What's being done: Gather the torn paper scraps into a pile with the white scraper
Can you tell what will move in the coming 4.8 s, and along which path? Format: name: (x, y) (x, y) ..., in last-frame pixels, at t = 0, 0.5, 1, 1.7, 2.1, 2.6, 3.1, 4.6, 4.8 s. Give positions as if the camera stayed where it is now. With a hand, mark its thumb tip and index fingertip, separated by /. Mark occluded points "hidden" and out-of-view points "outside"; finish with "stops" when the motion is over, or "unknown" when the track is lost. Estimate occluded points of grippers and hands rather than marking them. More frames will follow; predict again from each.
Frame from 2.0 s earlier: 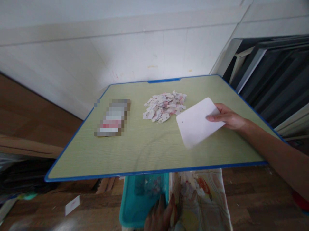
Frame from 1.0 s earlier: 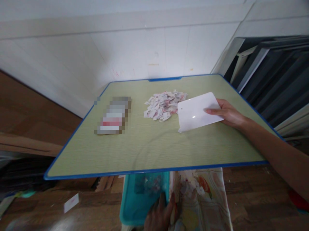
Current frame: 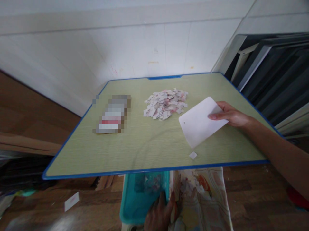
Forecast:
white plastic scraper: (202, 122) (200, 133) (200, 113) (203, 101) (203, 101) (205, 99) (202, 103) (177, 137) (176, 144)
square white paper scrap: (193, 155) (197, 162) hidden hidden hidden hidden hidden hidden hidden
right hand: (209, 117)/(202, 112) (210, 128)/(199, 121) (208, 111)/(204, 106) (210, 102)/(209, 97) (211, 103)/(208, 98) (212, 101)/(211, 95) (209, 105)/(208, 98) (190, 142)/(183, 141) (191, 146)/(184, 146)

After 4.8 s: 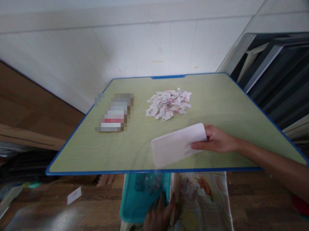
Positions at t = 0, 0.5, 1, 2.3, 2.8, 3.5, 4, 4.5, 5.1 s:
white plastic scraper: (178, 145) (182, 133) (180, 143) (200, 103) (214, 90) (205, 101) (205, 98) (204, 100) (211, 105)
tiny paper scrap: hidden hidden hidden hidden hidden (183, 117) (183, 116) (183, 117) (187, 125)
left hand: (159, 210)/(174, 194) (159, 211)/(173, 194) (160, 209)/(173, 194) (163, 209)/(173, 194) (165, 208)/(173, 192) (162, 208)/(173, 193) stops
right hand: (194, 148)/(186, 148) (196, 138)/(187, 134) (194, 148)/(187, 147) (209, 108)/(206, 105) (222, 91)/(220, 86) (214, 101)/(211, 98) (214, 99)/(211, 97) (212, 101)/(210, 98) (220, 109)/(222, 108)

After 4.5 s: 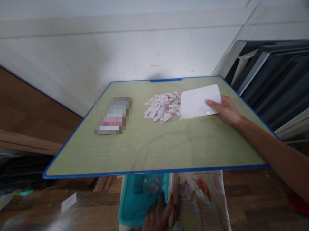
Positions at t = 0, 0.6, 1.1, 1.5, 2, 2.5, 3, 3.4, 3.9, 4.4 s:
white plastic scraper: (200, 102) (207, 107) (205, 107) (205, 108) (201, 114) (200, 136) (202, 140) (206, 103) (211, 98) (200, 107)
tiny paper scrap: (180, 119) (184, 127) (186, 129) (181, 143) (181, 143) (197, 168) hidden hidden hidden hidden
left hand: (157, 211)/(172, 195) (159, 212)/(172, 196) (162, 215)/(172, 195) (164, 217)/(173, 195) (163, 217)/(173, 196) (162, 222)/(172, 196) (162, 225)/(172, 196) outside/(172, 197) (161, 214)/(173, 195) (163, 216)/(173, 196)
right hand: (208, 103)/(205, 100) (214, 111)/(217, 110) (212, 107)/(212, 106) (214, 109)/(214, 108) (207, 114)/(205, 111) (209, 128)/(204, 126) (211, 131)/(205, 129) (211, 103)/(209, 100) (216, 99)/(216, 96) (206, 110)/(205, 111)

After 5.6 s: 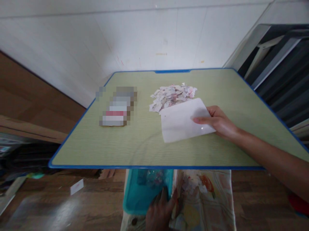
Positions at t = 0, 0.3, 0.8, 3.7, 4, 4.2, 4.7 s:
white plastic scraper: (186, 121) (183, 130) (179, 136) (204, 102) (207, 101) (209, 106) (214, 102)
right hand: (193, 123)/(193, 124) (192, 130)/(191, 131) (191, 137)/(186, 139) (215, 104)/(213, 105) (217, 103)/(217, 106) (219, 105)/(218, 106) (223, 102)/(221, 101)

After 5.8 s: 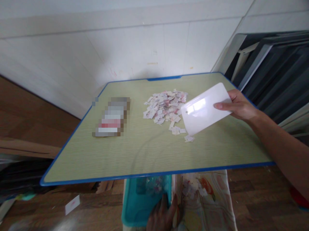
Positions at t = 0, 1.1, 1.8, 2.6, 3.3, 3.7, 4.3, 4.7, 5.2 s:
white plastic scraper: (206, 109) (206, 115) (204, 113) (203, 122) (201, 118) (203, 121) (203, 130) (204, 116) (205, 102)
torn white paper scrap: (190, 139) (188, 142) (188, 144) (188, 146) (193, 152) (193, 152) (202, 167) hidden hidden
left hand: (162, 211)/(175, 195) (162, 212)/(175, 195) (162, 212)/(175, 195) (166, 216)/(175, 196) (168, 219)/(175, 195) (169, 224)/(175, 196) (167, 221)/(175, 195) (170, 230)/(175, 196) (173, 230)/(175, 195)
right hand: (214, 108)/(212, 107) (214, 112)/(211, 112) (213, 112)/(209, 111) (212, 116)/(208, 116) (211, 115)/(206, 115) (213, 117)/(208, 117) (212, 124)/(207, 123) (214, 112)/(210, 111) (212, 101)/(211, 100)

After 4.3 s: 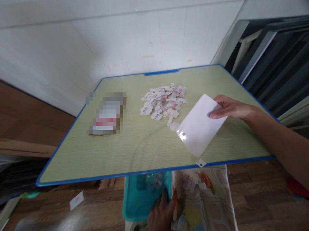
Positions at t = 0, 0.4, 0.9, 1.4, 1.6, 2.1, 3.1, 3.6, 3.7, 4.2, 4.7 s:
white plastic scraper: (202, 125) (203, 110) (204, 96) (203, 100) (200, 105) (196, 111) (197, 116) (190, 127) (183, 127) (181, 115) hidden
small grey paper scrap: hidden (181, 127) (181, 127) (181, 127) (180, 129) (184, 136) (182, 150) (182, 156) hidden hidden hidden
left hand: (167, 213)/(175, 190) (171, 222)/(175, 190) (174, 222)/(175, 190) (171, 222)/(174, 190) (173, 228)/(174, 189) (172, 225)/(175, 190) (170, 223)/(174, 190) (169, 221)/(175, 190) (166, 214)/(175, 190) (169, 222)/(174, 191) (172, 223)/(175, 190)
right hand: (211, 119)/(207, 118) (213, 106)/(209, 106) (211, 95)/(210, 94) (210, 100)/(211, 101) (208, 103)/(207, 103) (205, 106)/(202, 105) (204, 111)/(200, 111) (201, 122)/(195, 122) (197, 124)/(191, 125) (193, 117)/(189, 118) unknown

